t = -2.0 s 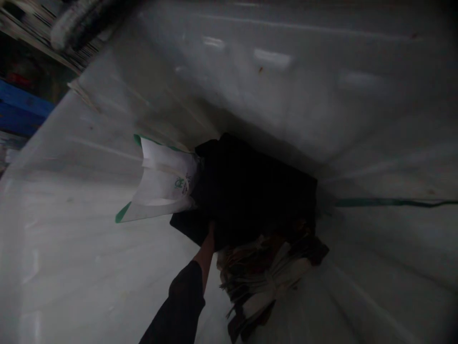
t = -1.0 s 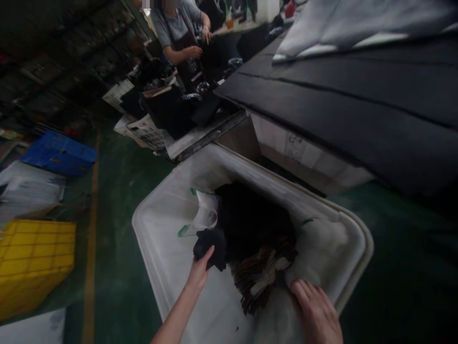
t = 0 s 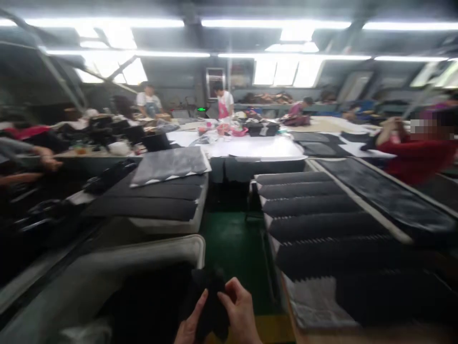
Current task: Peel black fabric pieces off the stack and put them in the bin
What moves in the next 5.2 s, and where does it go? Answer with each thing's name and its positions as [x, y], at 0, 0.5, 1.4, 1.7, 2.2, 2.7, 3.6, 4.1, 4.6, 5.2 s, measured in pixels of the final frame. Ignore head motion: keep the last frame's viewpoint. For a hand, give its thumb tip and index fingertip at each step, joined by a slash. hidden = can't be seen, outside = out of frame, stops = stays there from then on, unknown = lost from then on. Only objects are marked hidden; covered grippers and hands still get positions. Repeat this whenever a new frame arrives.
stack of black fabric pieces: [209, 304] [309, 329] [322, 301] [317, 296] [330, 293] [327, 292] [335, 293] [335, 291] [332, 289] [331, 286]
pointed black fabric piece: hidden hidden hidden hidden [373, 293] [372, 289] [386, 287] [388, 292] [389, 291] [383, 282]
right hand: [219, 291]/[224, 296] [319, 325]/[324, 331] [348, 310]/[343, 312] [338, 320]/[339, 327] [356, 310]/[348, 307] [355, 307]/[348, 307] [353, 306]/[351, 309] [362, 322]/[358, 331] [358, 319]/[358, 327] [353, 303]/[347, 307]

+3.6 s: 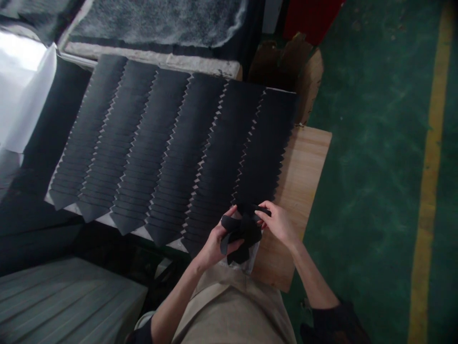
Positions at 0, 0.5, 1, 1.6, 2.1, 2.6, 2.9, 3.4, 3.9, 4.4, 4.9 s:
stack of black fabric pieces: [240, 237] [238, 235] [236, 234] [233, 235] [234, 234] [234, 232] [234, 233] [231, 245] [219, 244] [223, 256] [230, 247]
pointed black fabric piece: [253, 212] [257, 211] [257, 208] [247, 206] [248, 206] [249, 206] [249, 208] [241, 216] [241, 216] hidden hidden
pointed black fabric piece: hidden hidden hidden hidden hidden hidden hidden hidden [255, 233] [246, 219] [245, 218]
left hand: [242, 241]/[243, 219] [241, 236]/[240, 212] [240, 235]/[238, 212] [237, 237]/[234, 210] [238, 234]/[237, 216] [238, 232]/[237, 216] [238, 233]/[236, 221] [237, 237]/[237, 229] [222, 241]/[222, 230] [227, 257]/[226, 248] [236, 253]/[237, 230]
right hand: [256, 210]/[257, 210] [267, 211]/[270, 217] [264, 213]/[268, 215] [255, 208]/[255, 212] [256, 209]/[263, 213] [261, 210]/[269, 215] [267, 210]/[276, 214] [238, 247]/[248, 237] [252, 230]/[252, 226] [242, 215]/[245, 217] [243, 214]/[247, 216]

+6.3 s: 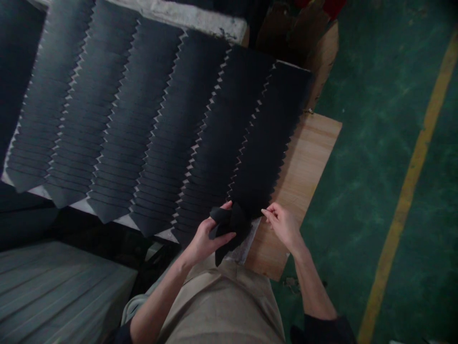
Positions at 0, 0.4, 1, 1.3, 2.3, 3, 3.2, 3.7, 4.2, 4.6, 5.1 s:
stack of black fabric pieces: [229, 230] [228, 230] [224, 239] [220, 248] [217, 254] [230, 240] [230, 240] [227, 238] [224, 242] [219, 250] [208, 258]
pointed black fabric piece: hidden hidden hidden [239, 247] [241, 219] [246, 217] [247, 217] [247, 217] [243, 218] [243, 218] hidden
left hand: [234, 233]/[232, 207] [234, 231]/[232, 206] [231, 235]/[231, 224] [229, 247]/[230, 232] [220, 263]/[219, 247] [232, 254]/[238, 232] [232, 250]/[238, 224] [232, 246]/[234, 217] [231, 249]/[231, 232] [228, 263]/[229, 241] [216, 266]/[216, 248]
right hand: [263, 209]/[267, 217] [262, 208]/[266, 215] [241, 240]/[245, 226] [234, 246]/[238, 245] [248, 217]/[248, 220] [248, 216]/[247, 218] [253, 216]/[257, 220] [258, 215]/[264, 224] [250, 230]/[255, 221] [237, 243]/[245, 244] [252, 227]/[260, 228]

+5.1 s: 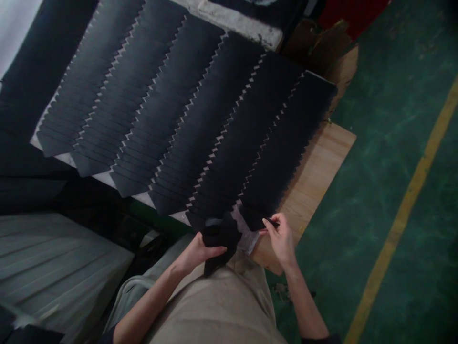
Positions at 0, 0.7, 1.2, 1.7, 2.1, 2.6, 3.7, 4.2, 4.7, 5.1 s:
stack of black fabric pieces: [220, 242] [227, 240] [228, 240] [236, 234] [236, 231] [234, 229] [226, 251] [214, 248] [213, 249] [223, 244]
pointed black fabric piece: hidden hidden hidden hidden hidden hidden [241, 238] [253, 236] [251, 223] [250, 223]
left hand: [229, 249]/[228, 234] [231, 251]/[229, 239] [232, 252]/[231, 241] [239, 244]/[245, 222] [238, 242]/[244, 218] [238, 237]/[241, 212] [233, 249]/[234, 238] [222, 242]/[222, 236] [223, 248]/[222, 243] [229, 249]/[232, 236]
right hand: [265, 218]/[271, 221] [263, 218]/[264, 217] [262, 216]/[263, 216] [262, 215]/[262, 217] [263, 218]/[264, 222] [264, 216]/[270, 223] [255, 230]/[257, 231] [260, 234]/[264, 231] [260, 225]/[265, 224] [259, 225]/[263, 224]

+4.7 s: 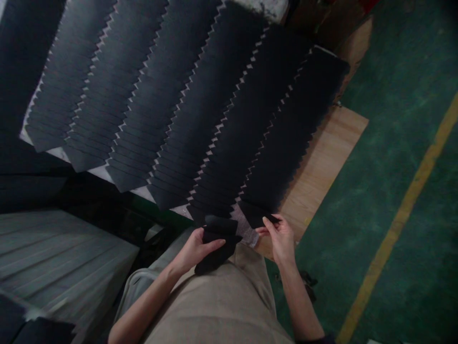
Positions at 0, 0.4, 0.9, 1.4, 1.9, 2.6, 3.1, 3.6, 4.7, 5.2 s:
stack of black fabric pieces: [217, 243] [227, 237] [236, 234] [235, 231] [234, 230] [227, 238] [227, 244] [211, 241] [224, 238] [226, 240]
pointed black fabric piece: hidden hidden hidden hidden hidden hidden [239, 237] [260, 232] [253, 230] [247, 224]
left hand: [227, 241]/[226, 236] [233, 243]/[236, 229] [240, 239]/[248, 227] [239, 235]/[245, 215] [238, 232]/[242, 209] [235, 236]/[234, 230] [239, 250]/[235, 233] [218, 244]/[219, 232] [230, 244]/[234, 234] [228, 248]/[233, 240]
right hand: [265, 217]/[270, 216] [264, 217]/[267, 217] [264, 217]/[265, 218] [267, 216]/[268, 227] [266, 215]/[273, 220] [238, 243]/[250, 232] [239, 243]/[246, 244] [261, 235]/[264, 226] [256, 229]/[251, 224] [249, 218]/[246, 218]

